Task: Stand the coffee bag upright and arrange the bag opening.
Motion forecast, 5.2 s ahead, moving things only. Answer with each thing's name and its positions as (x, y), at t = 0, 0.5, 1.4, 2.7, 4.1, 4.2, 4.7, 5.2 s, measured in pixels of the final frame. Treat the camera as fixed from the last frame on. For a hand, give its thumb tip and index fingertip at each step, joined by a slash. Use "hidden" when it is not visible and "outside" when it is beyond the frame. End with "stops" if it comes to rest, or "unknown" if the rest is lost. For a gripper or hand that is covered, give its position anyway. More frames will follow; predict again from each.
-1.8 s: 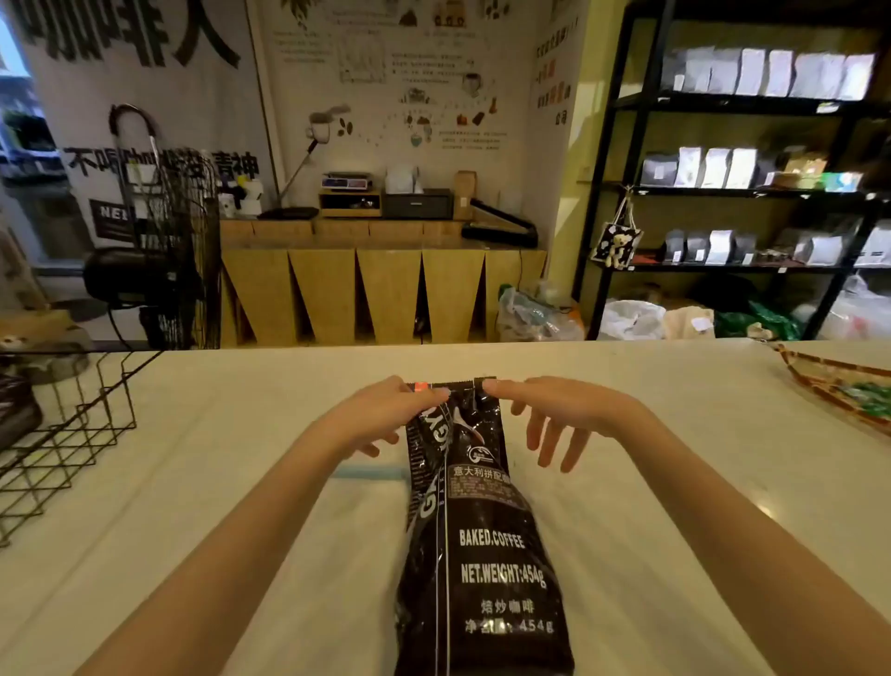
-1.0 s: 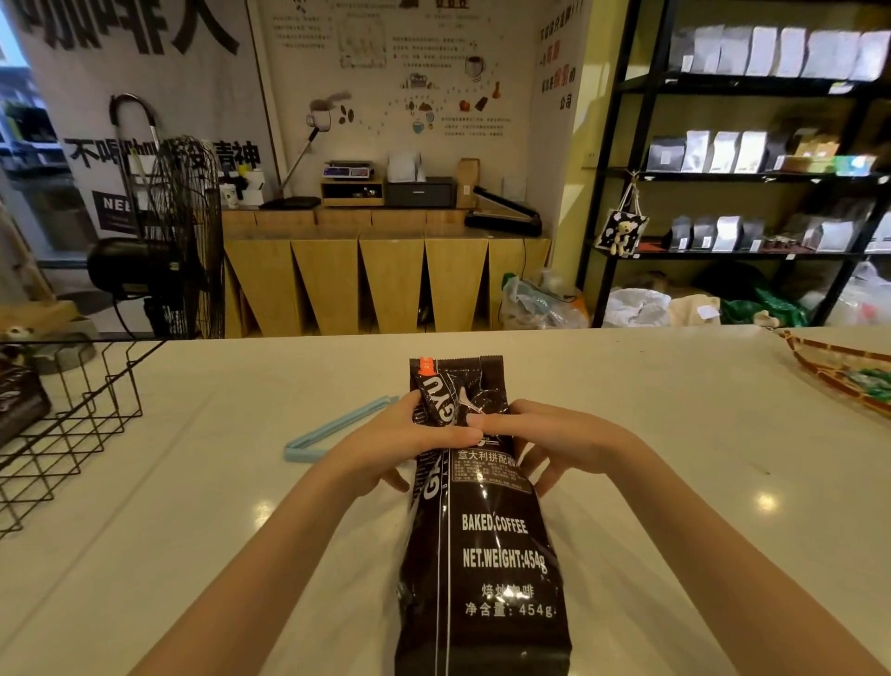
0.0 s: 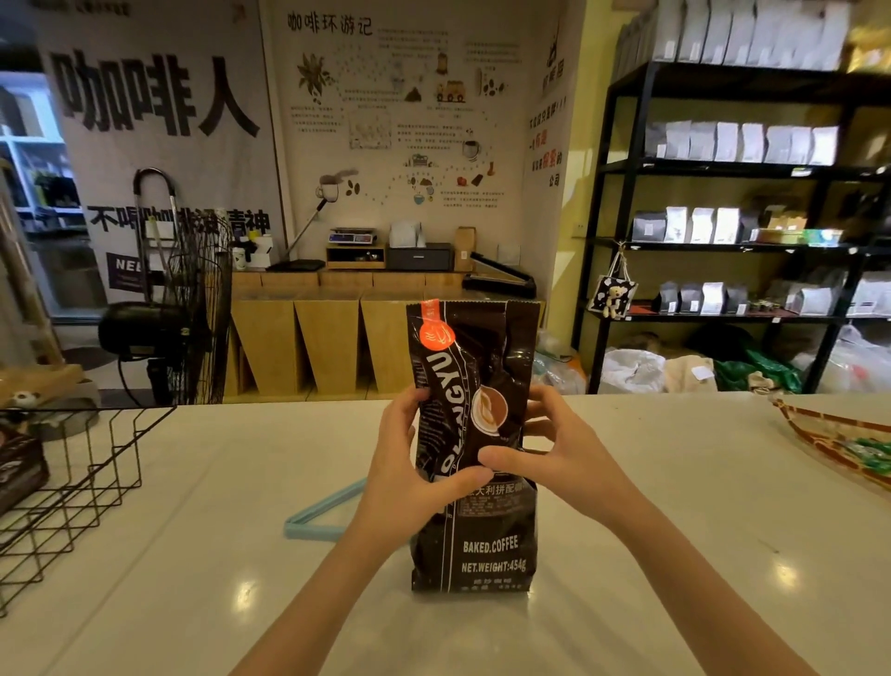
dark brown coffee bag: (475, 446) (479, 459) (483, 462) (483, 456) (487, 461) (483, 462) (487, 454) (480, 459)
left hand: (499, 473)/(440, 385) (506, 483)/(456, 405) (472, 456)/(459, 431) (461, 429)/(467, 410) (465, 405)/(462, 390) (458, 402)/(442, 380) (502, 361)/(487, 342) (486, 337)/(470, 332)
right hand: (476, 451)/(505, 387) (412, 371)/(370, 322) (434, 365)/(442, 352) (412, 289)/(445, 322) (406, 291)/(435, 310) (413, 329)/(413, 284) (494, 480)/(509, 417) (481, 495)/(493, 435)

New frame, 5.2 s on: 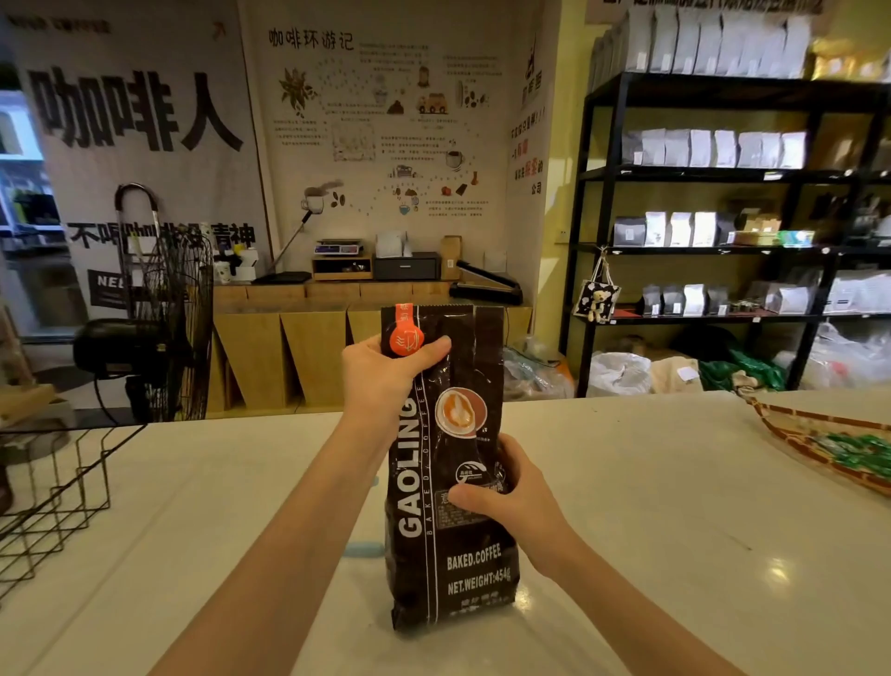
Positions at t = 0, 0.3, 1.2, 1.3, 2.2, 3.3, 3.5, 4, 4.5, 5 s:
left hand: (451, 344)/(434, 340) (457, 318)/(434, 292) (512, 308)/(488, 324) (513, 306)/(485, 327) (512, 303)/(474, 319) (516, 360)/(512, 358) (522, 363)/(522, 361) (531, 348)/(532, 319) (456, 409)/(440, 392) (440, 384)/(446, 397)
right hand: (447, 503)/(463, 442) (445, 503)/(465, 440) (450, 488)/(466, 440) (448, 484)/(471, 439) (469, 474)/(482, 476) (473, 464)/(468, 436) (466, 439)/(462, 413) (479, 430)/(466, 422) (450, 410)/(456, 391) (451, 411)/(456, 401)

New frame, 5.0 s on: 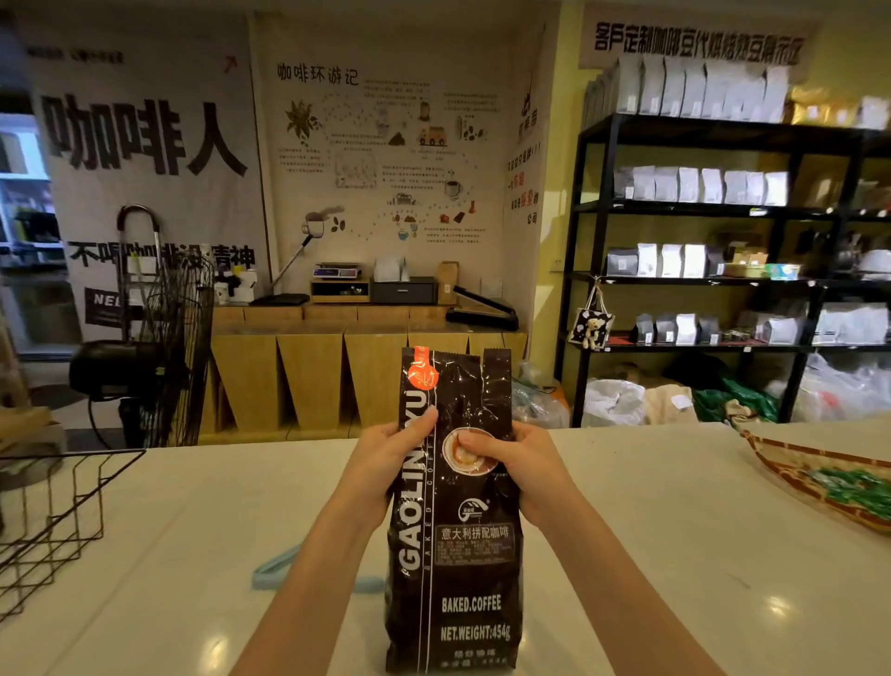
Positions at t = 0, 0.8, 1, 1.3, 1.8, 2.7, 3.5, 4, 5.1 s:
dark brown coffee bag: (455, 512) (454, 515) (457, 517) (455, 522) (461, 523) (472, 537) (479, 558) (482, 558) (484, 575)
left hand: (444, 417)/(449, 430) (420, 400)/(436, 422) (423, 396)/(440, 415) (409, 398)/(427, 406) (419, 397)/(431, 368) (455, 461)/(455, 390) (454, 447)/(457, 442) (454, 449)/(458, 442) (436, 420)/(463, 446)
right hand: (454, 444)/(459, 434) (446, 428)/(450, 421) (466, 408)/(461, 413) (459, 411)/(454, 419) (488, 385)/(477, 412) (516, 461)/(501, 404) (516, 451)/(502, 432) (511, 441)/(500, 435) (490, 446)/(484, 433)

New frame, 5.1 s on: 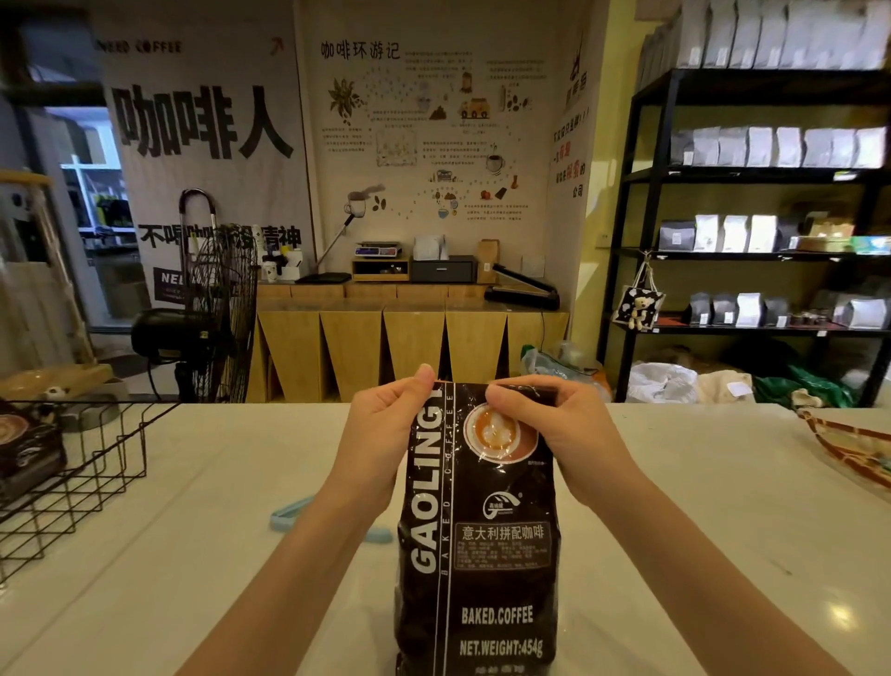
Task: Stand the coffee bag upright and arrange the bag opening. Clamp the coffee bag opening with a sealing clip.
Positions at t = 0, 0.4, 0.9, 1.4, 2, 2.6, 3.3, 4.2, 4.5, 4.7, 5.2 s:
dark brown coffee bag: (479, 527) (465, 533) (471, 533) (471, 534) (470, 534) (467, 538) (470, 537) (469, 542) stops
light blue sealing clip: (295, 516) (295, 516) (330, 518) (333, 464) (424, 453) (468, 406) (465, 425) (475, 417) (484, 427) (482, 428) (475, 427)
left hand: (436, 369)/(465, 398) (423, 372)/(453, 400) (303, 523)/(318, 506) (297, 476)/(304, 466) (380, 417)/(389, 405) (416, 394)/(424, 372) (403, 414)/(415, 390) (425, 410)/(431, 396) (433, 412)/(439, 400) (435, 413)/(437, 400) (431, 411)/(437, 387)
right hand: (491, 395)/(487, 383) (497, 391)/(478, 394) (497, 391)/(483, 390) (501, 389)/(489, 393) (503, 389)/(491, 394) (498, 387)/(482, 390) (500, 388)/(487, 393) (510, 377)/(486, 396) (528, 371)/(493, 392) (527, 369)/(494, 385) (519, 376)/(493, 400)

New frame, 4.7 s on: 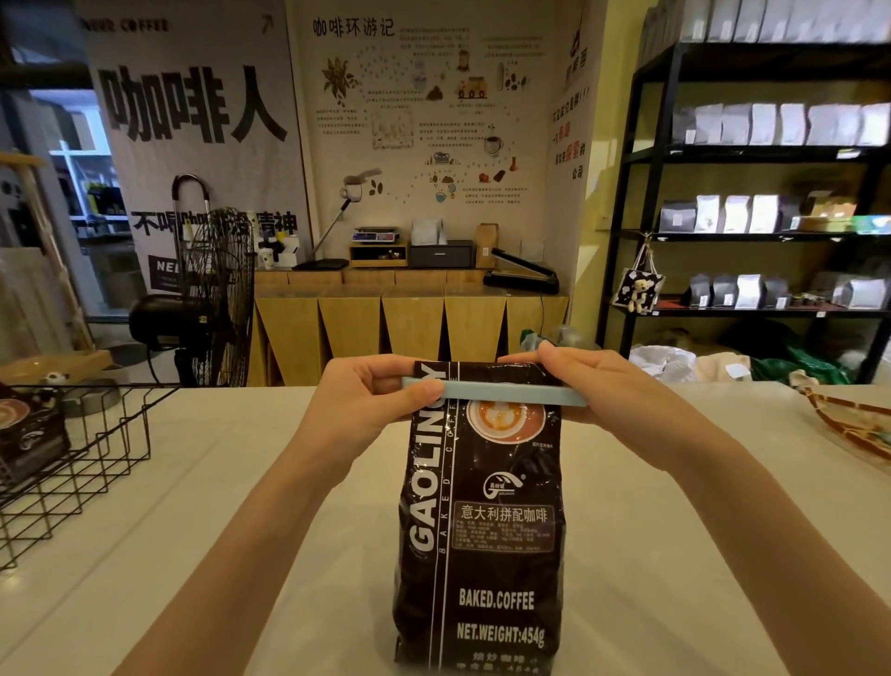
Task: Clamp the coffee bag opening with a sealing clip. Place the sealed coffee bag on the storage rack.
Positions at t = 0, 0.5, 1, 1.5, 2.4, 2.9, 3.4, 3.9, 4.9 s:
dark brown coffee bag: (482, 516) (481, 517) (459, 512) (454, 518) (456, 516) (455, 514) (453, 512) (450, 511) (441, 514)
light blue sealing clip: (494, 392) (488, 391) (472, 385) (470, 392) (481, 384) (480, 384) (475, 382) (466, 383) (445, 385)
left hand: (441, 386)/(444, 373) (438, 385)/(443, 361) (417, 383)/(419, 363) (423, 385)/(429, 350) (525, 375)/(529, 346) (523, 380)/(526, 339) (522, 370)/(516, 347) (513, 366)/(507, 338) (416, 421)/(418, 422)
right hand: (534, 341)/(501, 357) (527, 348)/(500, 373) (534, 395)/(525, 368) (526, 395)/(516, 369) (533, 389)/(518, 365) (526, 387)/(519, 363) (525, 385)/(513, 364) (510, 379)/(503, 354) (456, 478)/(455, 461)

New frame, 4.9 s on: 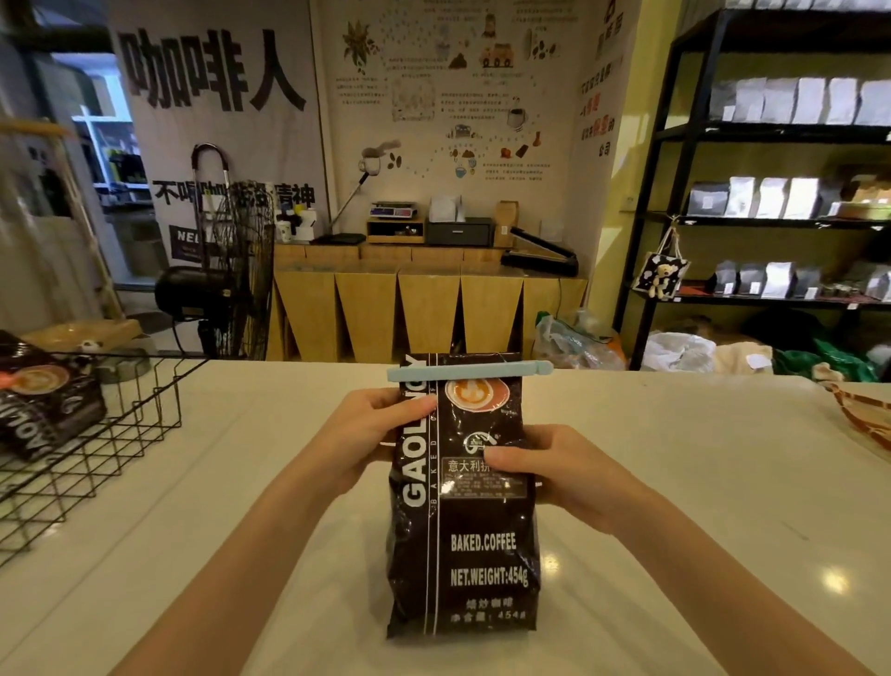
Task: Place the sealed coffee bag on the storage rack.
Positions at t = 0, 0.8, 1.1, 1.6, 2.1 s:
dark brown coffee bag: (462, 495) outside outside outside outside
light blue sealing clip: (469, 371) outside outside outside outside
left hand: (440, 405)/(442, 405) outside outside outside outside
right hand: (478, 461)/(476, 444) outside outside outside outside

